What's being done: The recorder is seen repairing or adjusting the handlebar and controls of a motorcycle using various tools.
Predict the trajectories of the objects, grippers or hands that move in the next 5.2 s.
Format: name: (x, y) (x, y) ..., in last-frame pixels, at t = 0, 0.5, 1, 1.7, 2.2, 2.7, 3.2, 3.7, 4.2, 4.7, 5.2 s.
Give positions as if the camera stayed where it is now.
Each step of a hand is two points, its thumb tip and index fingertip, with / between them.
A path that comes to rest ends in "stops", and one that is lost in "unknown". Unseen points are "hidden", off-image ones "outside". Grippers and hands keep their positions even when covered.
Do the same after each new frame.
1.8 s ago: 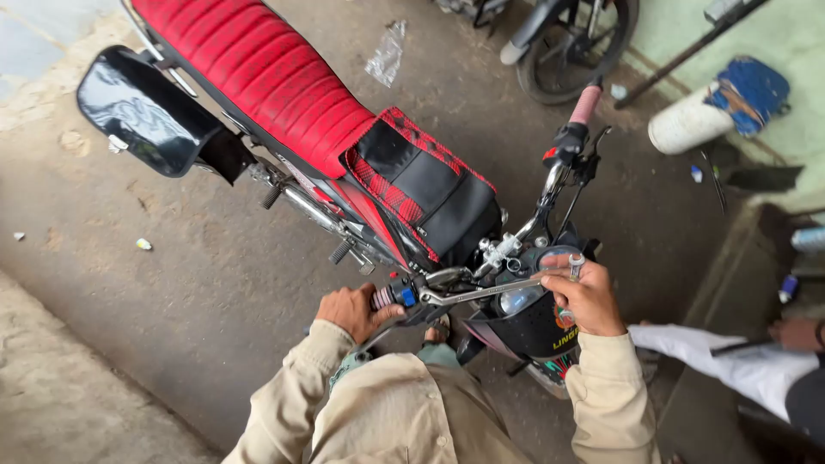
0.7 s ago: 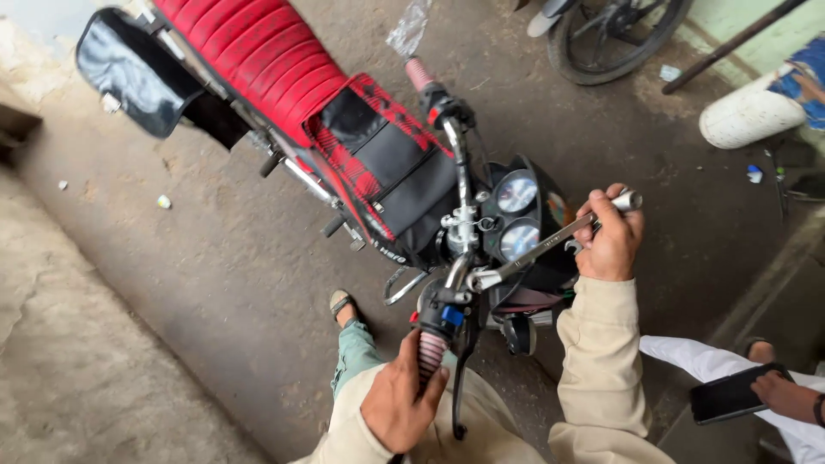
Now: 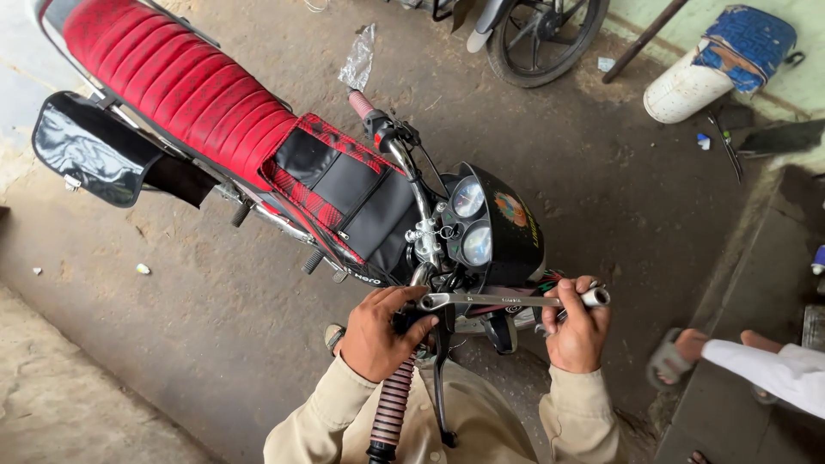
long steel ring spanner: (511, 299) (521, 328) (519, 326) (513, 316) (507, 313) (511, 306) (515, 301) (516, 314) (534, 318) (525, 308) (566, 309)
left hand: (433, 322)/(422, 290) (437, 319)/(436, 291) (437, 318)/(437, 293) (450, 313)/(448, 300) (452, 313)/(447, 298) (446, 312)/(442, 293) (449, 314)/(445, 299) (449, 311)/(447, 292) (422, 392)/(442, 370) (479, 303)/(475, 268) (538, 321)/(525, 300)
right hand: (569, 283)/(579, 288) (581, 331)/(594, 334) (580, 330)/(591, 333) (609, 324)/(634, 333) (624, 301)/(611, 327) (663, 325)/(643, 311) (633, 320)/(629, 301) (601, 449)/(542, 412) (441, 352)/(411, 330) (615, 301)/(647, 280) (658, 334)/(686, 305)

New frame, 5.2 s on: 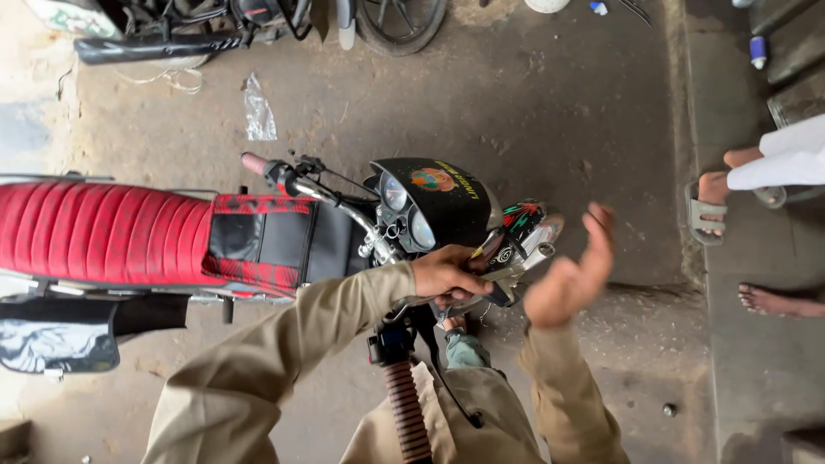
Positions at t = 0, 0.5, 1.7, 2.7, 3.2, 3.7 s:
long steel ring spanner: (496, 275) (502, 274) (318, 348) (446, 282) (276, 331) (458, 402)
small spanner with yellow band: hidden hidden (282, 348) (440, 400) (319, 421) (334, 403)
left hand: (489, 293)/(470, 279) (493, 295)/(470, 277) (315, 334)/(316, 323) (446, 387)/(429, 375) (331, 410)/(329, 420) (340, 397)/(335, 411)
right hand: (576, 259)/(592, 218) (608, 250)/(648, 236) (260, 358)/(247, 320) (495, 249)/(497, 236) (243, 308)/(233, 284) outside

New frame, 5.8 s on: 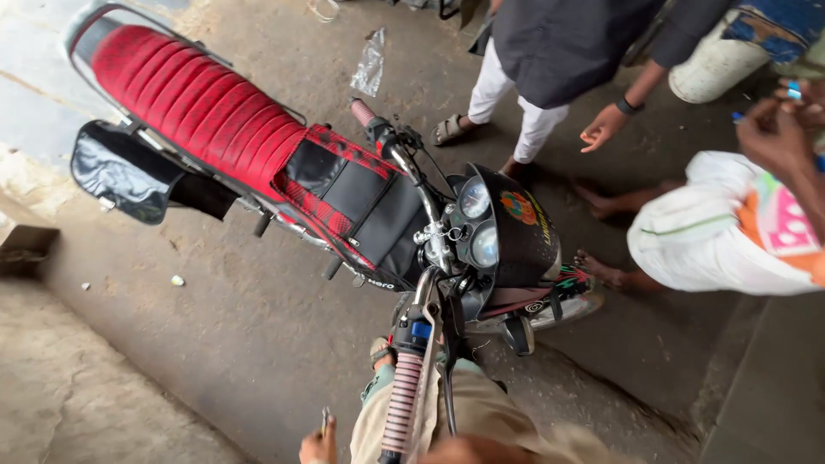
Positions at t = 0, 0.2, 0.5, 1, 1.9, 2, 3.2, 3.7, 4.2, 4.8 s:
long steel ring spanner: hidden (483, 378) (486, 274) (384, 342) (492, 407) (501, 406) (449, 328) (385, 399) (288, 403) (242, 439)
small spanner with yellow band: (324, 424) (311, 366) (313, 367) (341, 361) (437, 343) (443, 345) (385, 426) hidden hidden (234, 428)
small silver bolt: hidden hidden hidden hidden hidden hidden hidden hidden (379, 301) (403, 318)
left hand: (335, 414)/(328, 432) (321, 358)/(315, 380) (324, 359)/(327, 383) (318, 382)/(317, 373) (471, 368)/(445, 369) (476, 365)/(449, 372) (422, 422)/(416, 447) (424, 443)/(419, 417) (302, 407)/(321, 408) (234, 424)/(256, 427)

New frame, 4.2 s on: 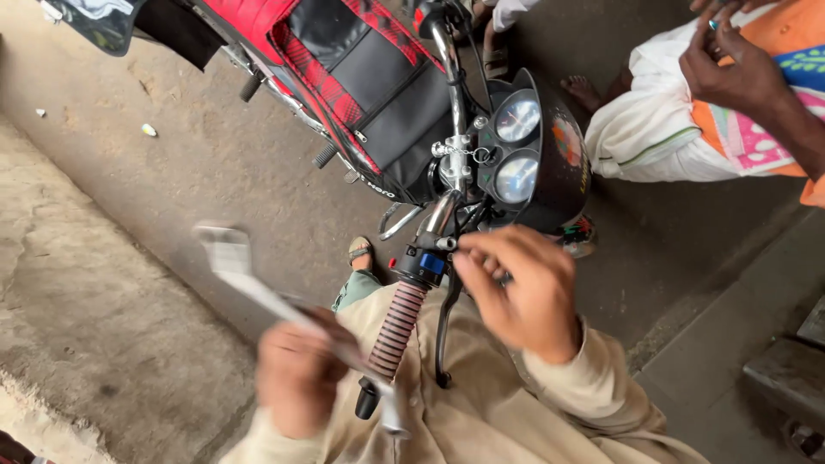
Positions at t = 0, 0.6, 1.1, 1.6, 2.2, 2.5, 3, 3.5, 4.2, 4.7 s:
long steel ring spanner: (303, 322) (235, 333) (263, 326) (275, 312) (315, 293) (327, 278) (317, 299) (321, 294) (304, 111) (357, 68)
small spanner with yellow band: hidden (227, 321) (258, 317) (274, 298) hidden hidden hidden hidden hidden hidden
small silver bolt: (446, 242) (451, 259) (443, 260) hidden hidden hidden hidden hidden (393, 122) (385, 101)
left hand: (319, 329)/(337, 333) (228, 318)/(250, 323) (260, 311)/(281, 319) (276, 300)/(294, 316) (322, 282)/(333, 303) (336, 267)/(340, 290) (323, 287)/(327, 309) (327, 280)/(333, 298) (330, 115)/(313, 124) (355, 77)/(346, 74)
right hand: (464, 257)/(465, 243) (442, 274)/(459, 242) (442, 268)/(450, 250) (452, 270)/(438, 259) (552, 245)/(548, 237) (558, 300)/(555, 291) (470, 196)/(474, 193) (468, 202)/(478, 192) (398, 120)/(397, 116) (394, 103)/(394, 101)

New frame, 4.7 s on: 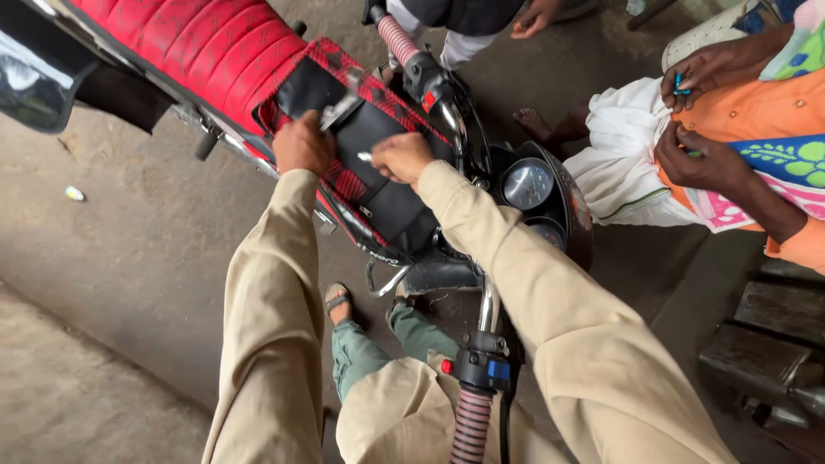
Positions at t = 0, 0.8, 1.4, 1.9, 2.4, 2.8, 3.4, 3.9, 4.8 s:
long steel ring spanner: (329, 119) (276, 293) (281, 352) (292, 359) (310, 382) (301, 374) (297, 385) outside (295, 372)
blue anodized bolt: hidden hidden (666, 179) (625, 224) (518, 408) (504, 390) (502, 404) outside (478, 388)
left hand: (328, 129)/(316, 126) (292, 278)/(293, 296) (295, 339)/(297, 365) (302, 338)/(305, 361) (330, 364)/(319, 396) (321, 360)/(312, 390) (318, 369)/(307, 400) outside (329, 363)/(315, 387)
right hand: (376, 160)/(374, 156) (616, 243)/(576, 224) (688, 213)/(656, 179) (658, 204)/(644, 194) (518, 406)/(490, 400) (496, 397)/(494, 376) (505, 413)/(506, 398) outside (491, 385)/(495, 377)

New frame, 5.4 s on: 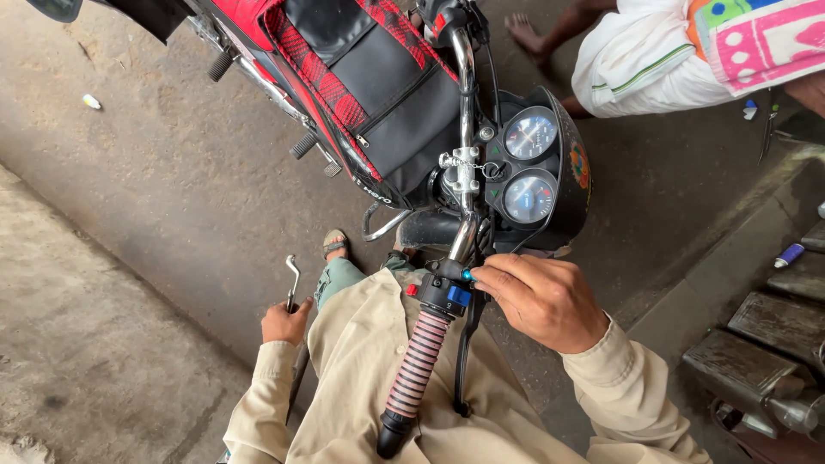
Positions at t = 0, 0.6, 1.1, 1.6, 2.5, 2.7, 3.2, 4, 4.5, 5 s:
left hand: (310, 299)/(298, 319) (312, 297)/(300, 319) (312, 298)/(300, 320) (315, 297)/(303, 320) (319, 296)/(308, 317) (319, 296)/(308, 317) (319, 296)/(309, 317) stops
right hand: (480, 284)/(478, 268) (464, 280)/(486, 274) (473, 281)/(474, 265) (471, 280)/(485, 268) (476, 281)/(483, 263) (483, 274)/(491, 267) (482, 283)/(495, 267) (483, 273)/(491, 268) (482, 275)/(489, 268) (490, 267)/(492, 261)

